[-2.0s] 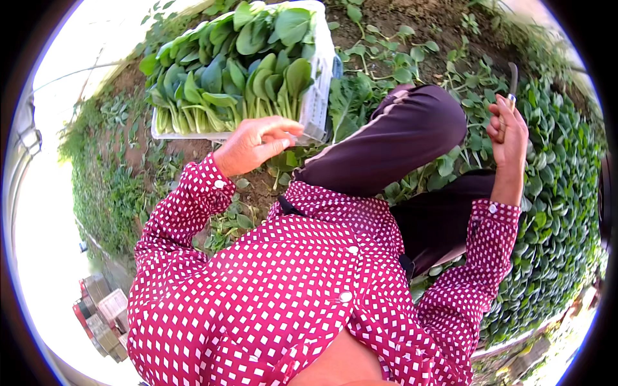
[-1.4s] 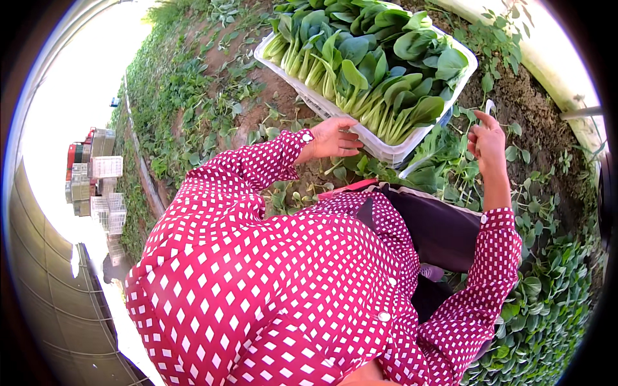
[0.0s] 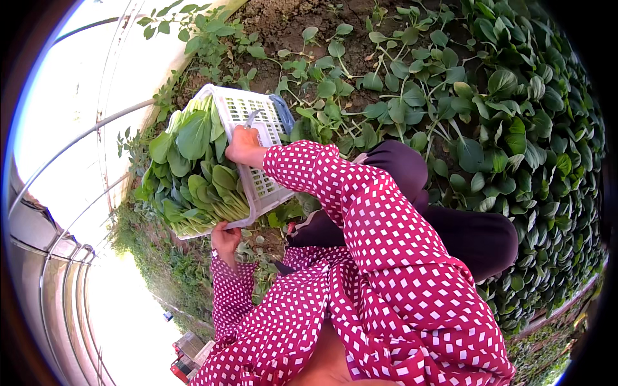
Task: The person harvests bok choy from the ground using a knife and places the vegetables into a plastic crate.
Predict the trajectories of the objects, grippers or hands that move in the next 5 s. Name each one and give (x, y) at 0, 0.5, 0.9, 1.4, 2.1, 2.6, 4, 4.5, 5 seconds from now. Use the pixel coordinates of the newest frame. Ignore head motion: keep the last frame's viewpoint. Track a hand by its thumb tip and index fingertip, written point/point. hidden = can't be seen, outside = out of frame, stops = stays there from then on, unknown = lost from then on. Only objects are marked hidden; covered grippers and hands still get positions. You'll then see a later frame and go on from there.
white plastic crate of bok choy: (217, 162) (273, 119) (319, 124) (259, 129) (335, 95) (322, 105) (313, 115) stops
curved knife with wooden handle: (250, 122) hidden hidden hidden (376, 137) (341, 172) (299, 156) (270, 134) (343, 114)
left hand: (227, 222)/(227, 216) (329, 170)/(336, 160) (403, 163)/(408, 150) (236, 103)/(233, 78) (240, 83)/(239, 71) (178, 90)/(181, 83) (308, 177)/(306, 160) (300, 181)/(303, 167) (303, 177)/(310, 164)
right hand: (233, 149)/(240, 135) (361, 50)/(353, 51) (435, 37)/(424, 35) (540, 146)/(541, 131) (362, 174)/(385, 121) (323, 174)/(334, 166) (284, 159)/(294, 150) (270, 152)/(273, 134) (323, 131)/(332, 126)

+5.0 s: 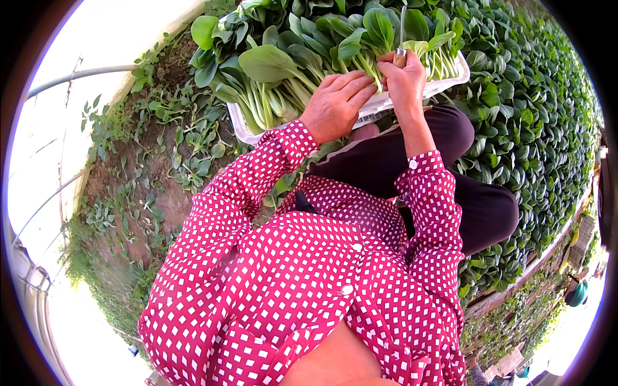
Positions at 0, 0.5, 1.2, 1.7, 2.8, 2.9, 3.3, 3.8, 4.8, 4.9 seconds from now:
curved knife with wooden handle: (401, 50) (387, 37) (414, 50) (423, 89) (521, 246) (496, 272) (408, 295) (426, 266) (414, 249) (421, 244)
small light green bok choy sprig: hidden (371, 63) (399, 62) (405, 71) (534, 232) (508, 261) hidden hidden hidden hidden
left hand: (354, 103)/(371, 84) (358, 93)/(369, 74) (360, 80)/(380, 61) (362, 73)/(379, 58) (355, 62)/(369, 49) (370, 69)/(382, 60) (537, 178)/(545, 183) (435, 235)/(433, 236) (438, 235)/(439, 233) (441, 224)/(443, 223)
right hand: (381, 62)/(385, 61) (376, 53)/(381, 46) (397, 59)/(395, 56) (405, 104)/(403, 94) (516, 230)/(519, 227) (494, 259)/(494, 261) (399, 289)/(401, 288) (428, 264)/(424, 261) (418, 244)/(414, 241) (421, 243)/(416, 239)

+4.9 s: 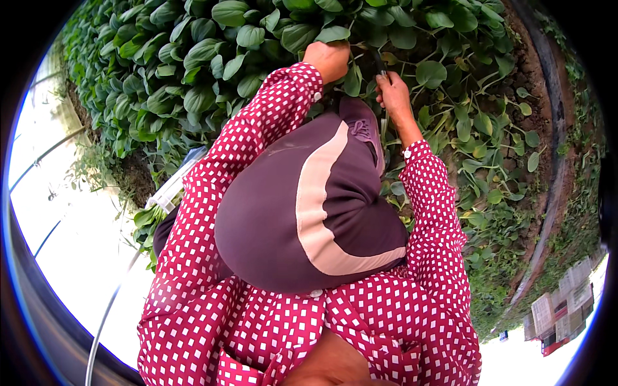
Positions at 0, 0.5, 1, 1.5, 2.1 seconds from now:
curved knife with wooden handle: (381, 70) (365, 60) (387, 60) (412, 31) (380, 19)
bunch of bok choy: (334, 39) (309, 43) (332, 40) (376, 35) hidden
left hand: (339, 56)/(340, 49) (312, 55)/(326, 42) (333, 66)/(343, 49) (388, 61)/(395, 40) (354, 64)/(355, 52)
right hand: (378, 76)/(378, 75) (362, 63)/(363, 67) (382, 67)/(385, 65) (390, 44)/(403, 42) (416, 74)/(425, 72)

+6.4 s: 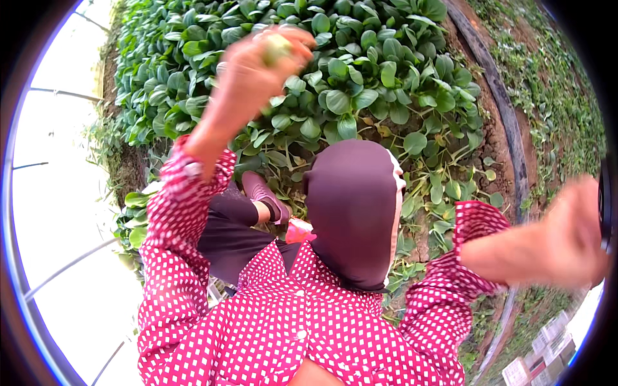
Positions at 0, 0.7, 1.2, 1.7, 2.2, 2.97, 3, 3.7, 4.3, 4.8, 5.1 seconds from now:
curved knife with wooden handle: hidden (358, 135) (357, 133) (353, 141) (398, 117) (396, 82) (395, 83) (408, 97) (365, 125) (356, 112) (352, 111)
bunch of bok choy: (274, 53) (330, 119) (321, 126) (322, 123) (357, 117) (366, 110) (366, 109) (364, 126) (316, 106) (297, 112) (297, 110)
left hand: (286, 58)/(294, 54) (327, 124)/(329, 121) (321, 125)/(322, 120) (317, 122)/(322, 117) (347, 132)/(354, 127) (376, 111)/(379, 94) (377, 110)/(379, 94) (377, 122)/(376, 115) (328, 119)/(330, 113) (310, 118)/(313, 107) (311, 115)/(313, 104)

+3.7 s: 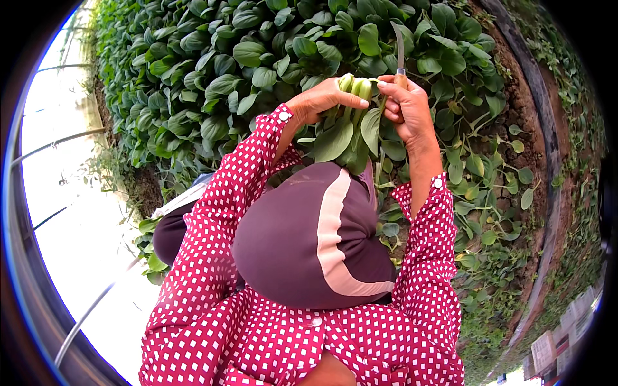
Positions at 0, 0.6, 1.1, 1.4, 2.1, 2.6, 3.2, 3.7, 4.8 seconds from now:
curved knife with wooden handle: (401, 68) (362, 102) (351, 87) (347, 86) (380, 84) (357, 82) (381, 105) (365, 80) (370, 86)
bunch of bok choy: (351, 111) (301, 91) (282, 103) (282, 100) (325, 112) (324, 107) (315, 76) (292, 80) (294, 85)
left hand: (365, 106)/(366, 94) (317, 103)/(319, 95) (298, 106)/(299, 92) (298, 102)/(299, 89) (325, 137)/(327, 105) (342, 111)/(336, 90) (333, 82)/(337, 72) (311, 86)/(322, 65) (310, 89)/(319, 65)
right hand: (381, 84)/(382, 81) (358, 110)/(367, 114) (340, 97)/(348, 95) (340, 98)/(342, 98) (355, 91)/(363, 91) (346, 87)/(343, 96) (374, 111)/(379, 113) (357, 84)/(362, 89) (365, 95)/(372, 97)

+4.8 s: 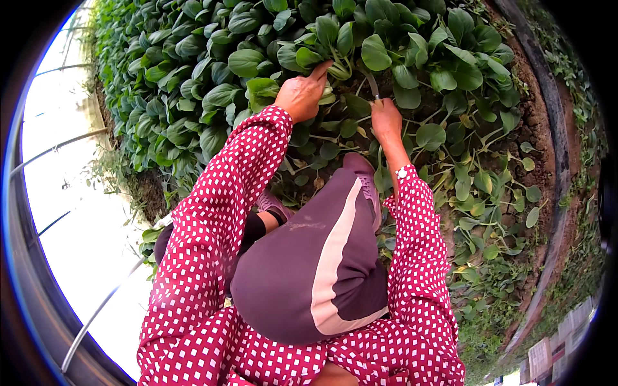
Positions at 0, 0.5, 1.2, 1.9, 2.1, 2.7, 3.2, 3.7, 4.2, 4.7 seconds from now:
curved knife with wooden handle: (376, 95) (361, 40) (104, 169) (86, 223) (88, 239) (142, 265) (173, 276) (209, 266) stops
bunch of bok choy: (295, 95) (293, 119) (165, 199) (129, 235) (129, 245) (140, 299) (209, 296) (216, 284) (223, 281) (224, 285)
left hand: (311, 99)/(321, 73) (300, 153)/(295, 86) (156, 223)/(134, 187) (127, 263)/(112, 243) (125, 271)/(114, 250) (136, 304)/(129, 302) (214, 288)/(204, 286) (228, 291)/(221, 286) (246, 286)/(224, 280) (245, 295)/(232, 291)
right hand: (370, 104)/(377, 105) (323, 70)/(337, 49) (134, 184)/(128, 164) (90, 232)/(89, 212) (93, 249)/(92, 226) (106, 288)/(103, 279) (186, 281)/(183, 274) (221, 274)/(218, 266) stops

